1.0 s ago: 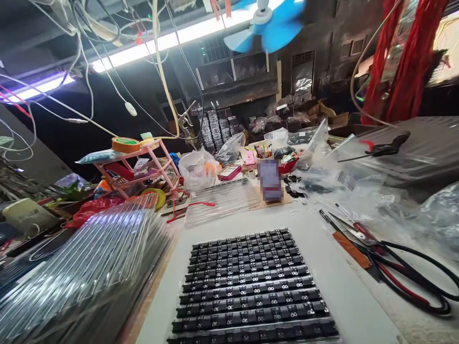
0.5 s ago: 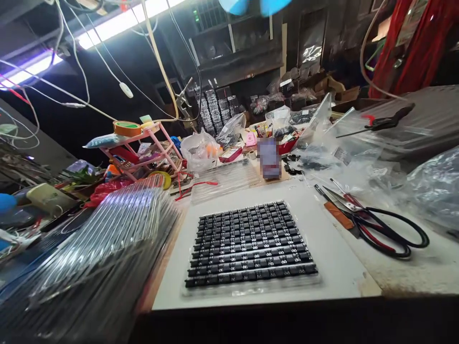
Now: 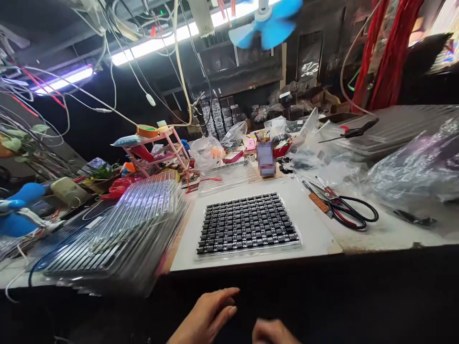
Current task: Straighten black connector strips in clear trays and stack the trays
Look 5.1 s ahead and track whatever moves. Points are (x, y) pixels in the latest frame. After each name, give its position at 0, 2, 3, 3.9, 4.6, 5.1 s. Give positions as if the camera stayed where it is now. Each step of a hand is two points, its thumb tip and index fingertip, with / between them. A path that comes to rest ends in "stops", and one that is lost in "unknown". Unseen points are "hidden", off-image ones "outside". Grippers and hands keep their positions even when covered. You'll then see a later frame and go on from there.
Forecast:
orange utility knife: (321, 204) (321, 204) (321, 204) (317, 200) (274, 184) (274, 188)
left hand: (232, 306)/(237, 289) (199, 236)/(197, 227) (203, 235)/(201, 226) (202, 232)/(200, 226) (277, 219)/(272, 209) (283, 220)/(275, 211)
right hand: (249, 322)/(254, 329) (293, 219)/(292, 216) (293, 217)/(293, 214) (318, 201)/(324, 203) (270, 186)/(270, 178) (268, 191)/(269, 180)

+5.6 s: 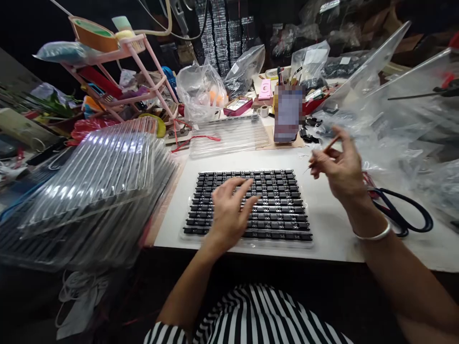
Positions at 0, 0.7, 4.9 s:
orange utility knife: (326, 153) (268, 158) (333, 216)
left hand: (257, 200)/(255, 186) (266, 201)/(261, 183) (194, 243)/(179, 219)
right hand: (314, 156)/(331, 130) (263, 157)/(267, 135) (325, 213)/(357, 193)

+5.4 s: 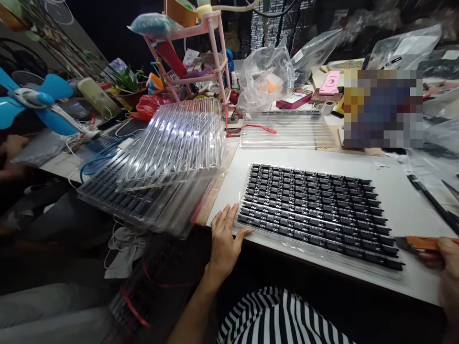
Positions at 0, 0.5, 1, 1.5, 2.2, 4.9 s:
orange utility knife: (441, 245) (440, 244) (438, 246) (458, 250) outside outside
empty clear ribbed tray: (181, 143) (181, 143) (181, 143) (181, 143) (181, 143) (309, 204)
left hand: (248, 226)/(239, 204) (248, 226)/(240, 205) (242, 233)/(231, 208) (251, 240)/(236, 205) (250, 238)/(236, 207) (243, 192)/(242, 185)

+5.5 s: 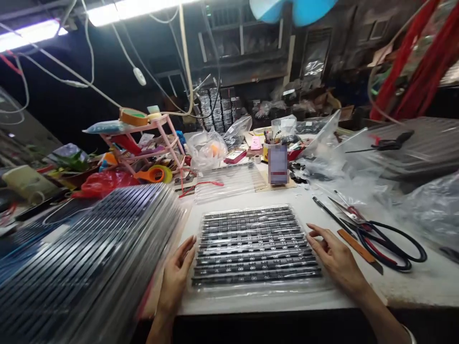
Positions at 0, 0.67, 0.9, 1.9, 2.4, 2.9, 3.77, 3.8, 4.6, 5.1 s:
left hand: (195, 248)/(194, 237) (199, 241)/(198, 229) (202, 247)/(202, 232) (198, 235)/(201, 226) (205, 232)/(204, 220) (235, 237)/(231, 219) (230, 236)/(230, 222) stops
right hand: (309, 237)/(307, 225) (314, 237)/(310, 225) (309, 241)/(301, 226) (314, 238)/(307, 227) (311, 237)/(308, 224) (301, 241)/(295, 230) (304, 241)/(295, 228) (304, 242)/(295, 228) (304, 242)/(294, 229) (318, 275)/(312, 249)

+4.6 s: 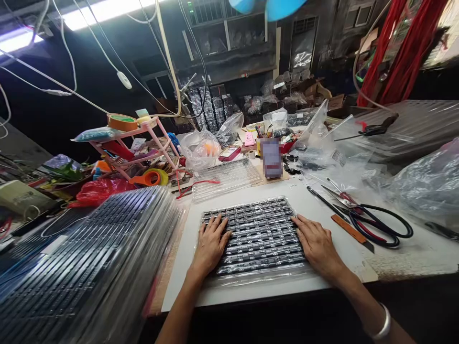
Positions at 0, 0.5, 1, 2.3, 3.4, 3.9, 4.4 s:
clear tray of black connector strips: (253, 239) (254, 237) (252, 237) (248, 238) (315, 317) (341, 312) outside
empty clear ribbed tray: (253, 236) (254, 234) (252, 234) (249, 235) (322, 318) (351, 314) outside
left hand: (228, 232)/(227, 218) (229, 232)/(228, 218) (229, 232)/(227, 219) (206, 238)/(206, 227) (254, 237)/(251, 223) unknown
right hand: (299, 230)/(290, 219) (308, 257)/(299, 232) (283, 239)/(273, 227) (294, 223)/(286, 213) outside outside outside

